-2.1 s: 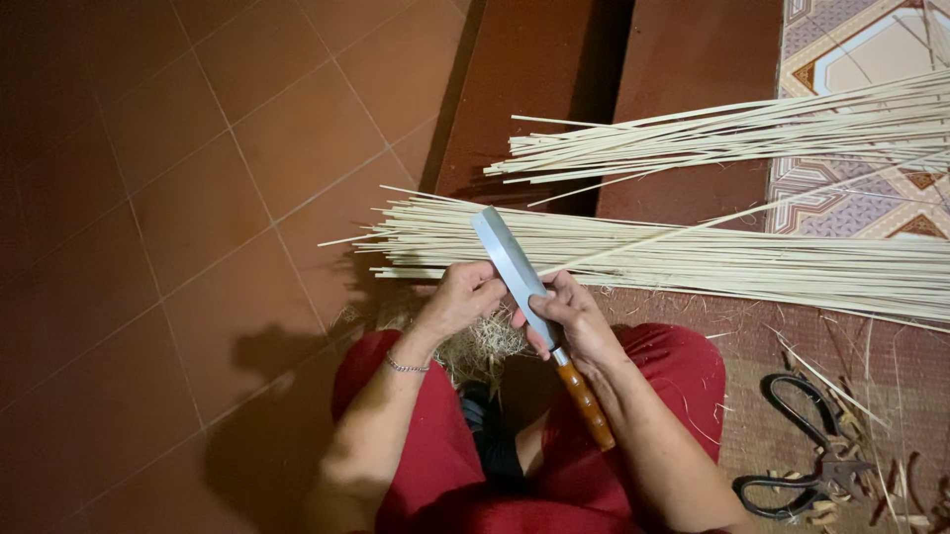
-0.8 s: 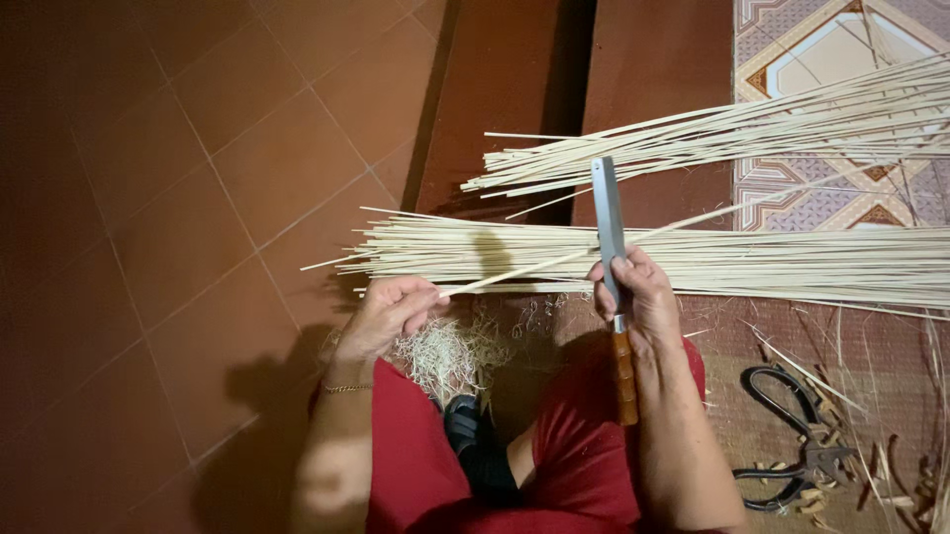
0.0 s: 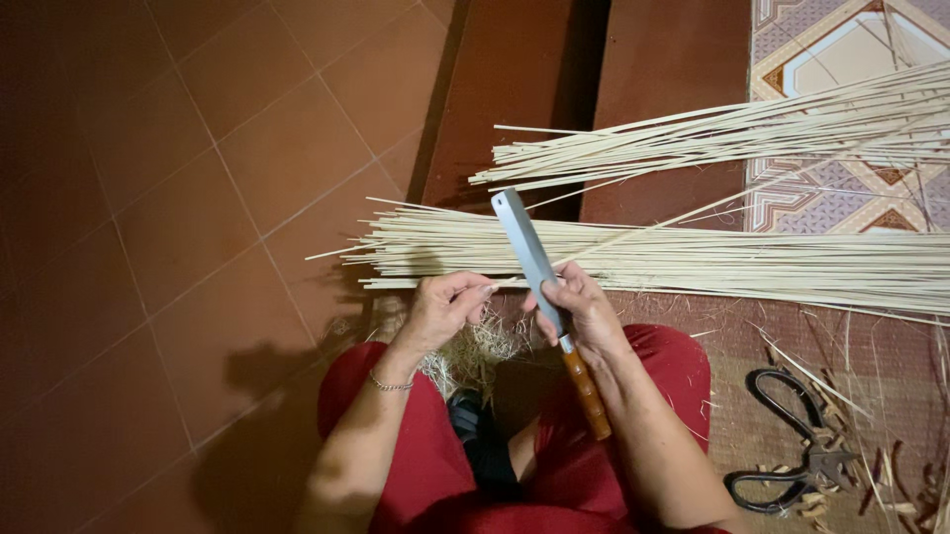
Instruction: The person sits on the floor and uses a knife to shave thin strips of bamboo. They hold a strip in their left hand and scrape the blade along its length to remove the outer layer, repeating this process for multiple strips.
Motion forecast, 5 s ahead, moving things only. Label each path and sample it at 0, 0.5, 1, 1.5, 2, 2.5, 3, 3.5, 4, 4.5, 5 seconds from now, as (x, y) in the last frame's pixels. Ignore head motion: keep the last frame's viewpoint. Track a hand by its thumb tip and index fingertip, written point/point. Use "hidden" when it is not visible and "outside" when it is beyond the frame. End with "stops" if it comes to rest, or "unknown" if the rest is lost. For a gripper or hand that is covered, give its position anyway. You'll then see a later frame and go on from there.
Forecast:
knife with wooden handle: (552, 309) (575, 300) (533, 321) (557, 310) (590, 295) (618, 286) (577, 308) (534, 319) (570, 304) (597, 289) (542, 310)
long thin bamboo strip: (705, 208) (700, 192) (705, 188) (704, 203) (699, 211) (694, 214) (693, 203) (684, 212) (691, 215) (690, 217) (673, 228)
left hand: (484, 289)/(494, 291) (475, 286)/(482, 283) (491, 293)/(497, 295) (489, 294)/(498, 295) (470, 299)/(481, 300) (442, 298)/(454, 300) (470, 293)/(478, 295) (490, 294)/(495, 293) (479, 294)/(486, 297) (445, 294)/(453, 292) (485, 290)/(483, 279)
right hand: (545, 281)/(544, 276) (568, 270)/(558, 252) (522, 296)/(517, 279) (553, 282)/(551, 276) (587, 267)/(584, 263) (622, 258)/(610, 247) (576, 278)/(561, 256) (526, 295)/(523, 288) (564, 276)/(563, 273) (597, 258)/(594, 254) (537, 282)/(537, 273)

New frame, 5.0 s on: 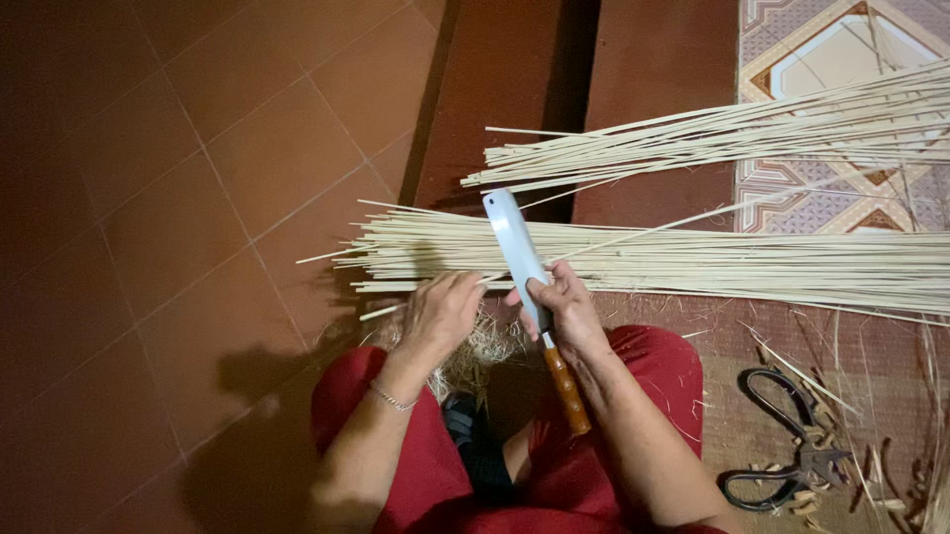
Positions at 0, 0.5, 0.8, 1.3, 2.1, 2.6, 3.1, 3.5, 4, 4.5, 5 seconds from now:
knife with wooden handle: (539, 307) (556, 300) (573, 294) (629, 274) (614, 281) (534, 325) (535, 318) (558, 307) (580, 298) (536, 317) (532, 313)
long thin bamboo strip: (668, 225) (663, 213) (662, 213) (654, 198) (678, 217) (687, 224) stops
left hand: (481, 288)/(480, 277) (485, 288)/(488, 283) (476, 292)/(479, 283) (454, 292)/(460, 286) (463, 288)/(462, 283) (485, 286)/(495, 294) (489, 287)/(492, 308) (473, 286)/(476, 310) (446, 292)/(442, 314) (474, 288)/(480, 313) (485, 286)/(488, 310)
right hand: (533, 280)/(533, 271) (553, 273)/(556, 269) (569, 267)/(571, 261) (627, 246)/(617, 221) (615, 249)/(613, 242) (530, 298)/(521, 284) (529, 296)/(523, 284) (553, 286)/(545, 273) (581, 270)/(568, 254) (531, 293)/(521, 277) (525, 293)/(519, 285)

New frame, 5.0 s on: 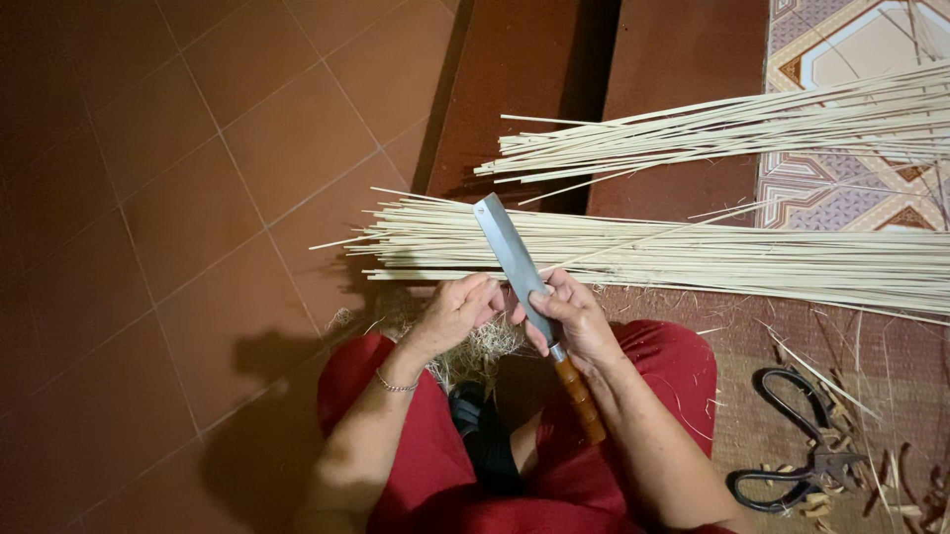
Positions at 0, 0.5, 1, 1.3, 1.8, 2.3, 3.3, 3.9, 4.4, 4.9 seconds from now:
knife with wooden handle: (540, 313) (581, 298) (608, 287) (555, 311) (544, 319) (547, 314) (568, 305) (541, 317) (565, 306) (589, 296)
left hand: (493, 285)/(496, 310) (477, 284)/(482, 308) (443, 283)/(447, 313) (473, 285)/(478, 310) (494, 287)/(495, 297) (495, 285)/(500, 299) (485, 285)/(486, 283) (494, 286)/(496, 283) (479, 287)/(483, 286) (451, 283)/(454, 283)
right hand: (533, 293)/(527, 285) (579, 270)/(577, 270) (607, 260)/(603, 257) (551, 286)/(544, 277) (534, 297)/(528, 286) (541, 292)/(534, 284) (563, 275)/(559, 269) (534, 294)/(526, 287) (561, 280)/(559, 280) (586, 265)/(583, 263)

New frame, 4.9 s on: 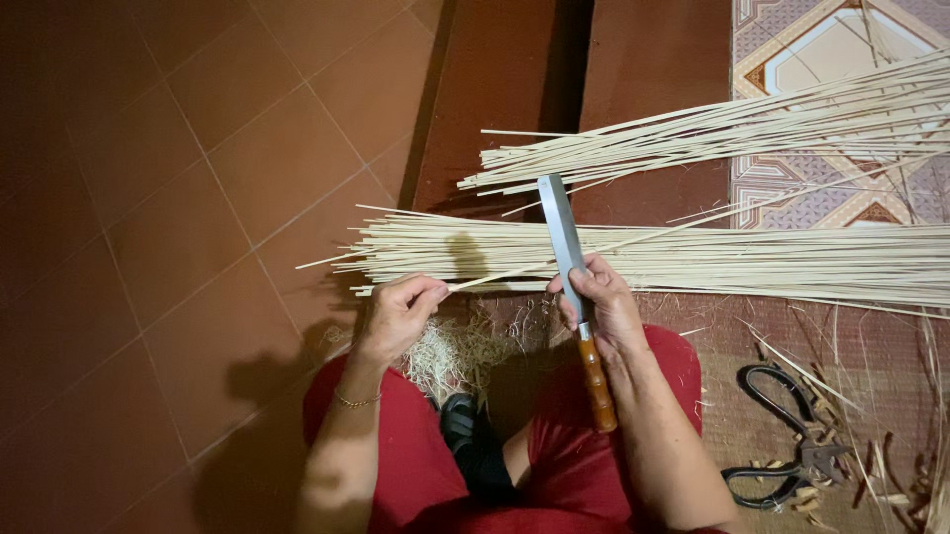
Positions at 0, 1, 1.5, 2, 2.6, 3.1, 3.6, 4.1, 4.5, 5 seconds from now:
knife with wooden handle: (577, 298) (548, 309) (578, 296) (587, 293) (535, 315) (577, 296) (599, 287) (542, 309) (565, 299) (584, 291)
long thin bamboo strip: (683, 225) (685, 217) (685, 221) (674, 229) (617, 241) (612, 244) (600, 246) (542, 266) (519, 274) (494, 278)
left hand: (440, 290)/(444, 290) (477, 290)/(478, 286) (457, 294)/(459, 291) (438, 296)/(434, 289) (487, 288)/(489, 284) (464, 289)/(466, 289) (431, 290)/(428, 293) (483, 293)/(483, 288) (471, 294)/(470, 294) (438, 302)/(438, 298)
right hand: (573, 268)/(570, 266) (544, 282)/(542, 277) (576, 271)/(566, 258) (587, 266)/(579, 255) (529, 293)/(519, 282) (576, 270)/(566, 253) (601, 260)/(592, 246) (541, 283)/(530, 260) (564, 274)/(554, 259) (584, 268)/(578, 255)

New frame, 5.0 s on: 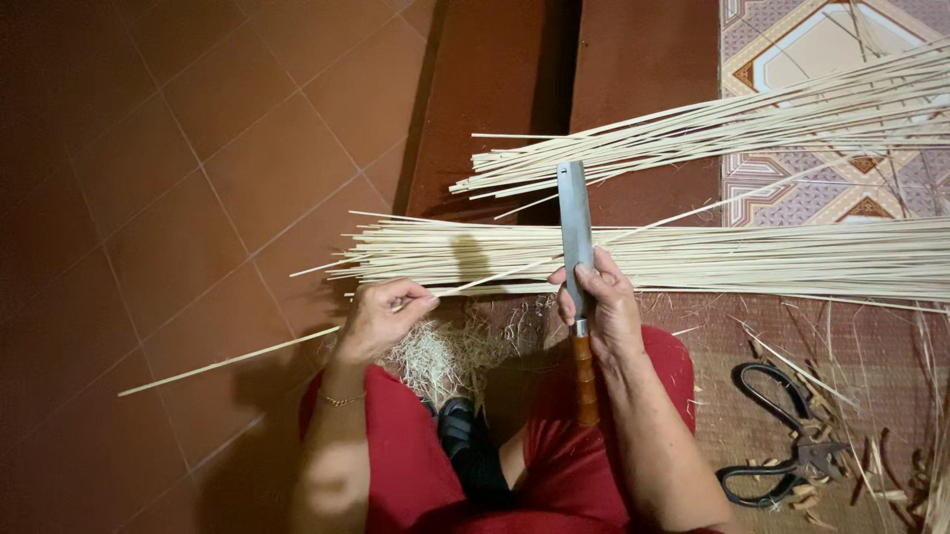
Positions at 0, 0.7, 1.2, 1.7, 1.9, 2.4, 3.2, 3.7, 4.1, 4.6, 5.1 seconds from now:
knife with wooden handle: (579, 289) (540, 305) (572, 294) (543, 305) (566, 295) (594, 288) (628, 281) (640, 282) (596, 301) (599, 297) (592, 304)
long thin bamboo strip: (490, 277) (476, 288) (448, 298) (440, 302) (429, 305) (357, 310) (262, 351) (231, 312) (33, 156) (86, 208) outside
left hand: (435, 301)/(434, 298) (478, 290)/(482, 284) (447, 302)/(452, 298) (472, 295)/(475, 291) (457, 296)/(462, 292) (393, 303)/(396, 299) (240, 362)/(243, 358) (137, 386)/(137, 389) (37, 268)/(50, 263) outside outside
right hand: (579, 266)/(572, 254) (538, 282)/(527, 265) (574, 268)/(566, 246) (542, 282)/(531, 261) (565, 271)/(557, 251) (596, 264)/(589, 242) (637, 255)/(634, 228) (657, 252)/(650, 240) (597, 263)/(587, 247) (607, 269)/(592, 252) (593, 270)/(587, 260)

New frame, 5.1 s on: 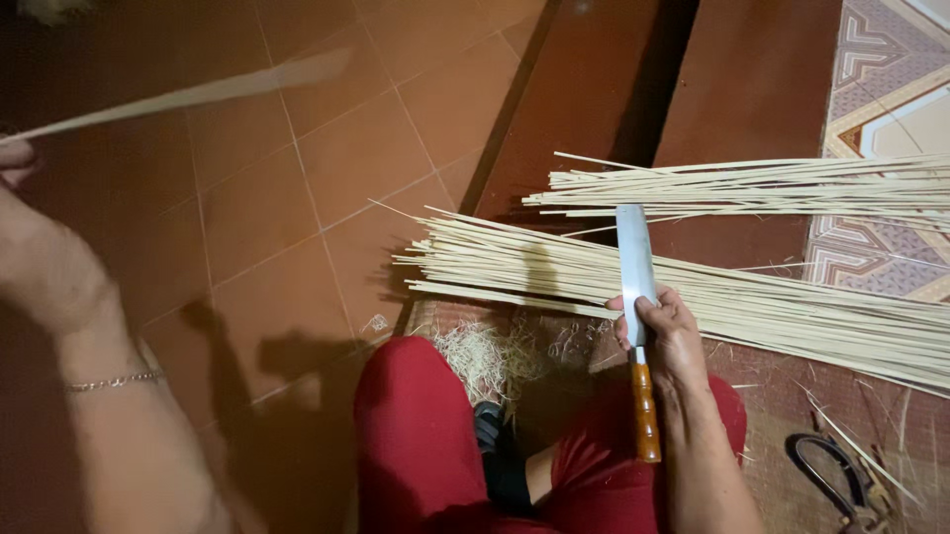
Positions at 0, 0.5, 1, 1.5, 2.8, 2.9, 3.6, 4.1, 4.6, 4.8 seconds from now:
knife with wooden handle: (638, 329) (625, 333) (631, 325) (644, 319) (595, 326) (598, 325) (618, 321) (621, 320) (588, 329) (602, 327)
long thin bamboo strip: (104, 114) (391, 262) (403, 279) (390, 251) (564, 295) (564, 295) (541, 297) (526, 298) stops
left hand: (17, 162)/(32, 159) (417, 247)/(428, 246) (482, 271)/(496, 269) (540, 341)/(533, 353) (560, 297)/(557, 297) (558, 298)/(556, 298) (526, 302)/(525, 303) (523, 306)/(526, 304) (548, 302)/(547, 303) (536, 306)/(536, 306)
right hand: (645, 296)/(640, 285) (627, 306)/(615, 288) (634, 298)/(632, 280) (648, 298)/(647, 285) (598, 303)/(599, 295) (601, 302)/(602, 295) (623, 299)/(627, 291) (625, 295)/(631, 291) (589, 307)/(593, 299) (606, 304)/(610, 297)

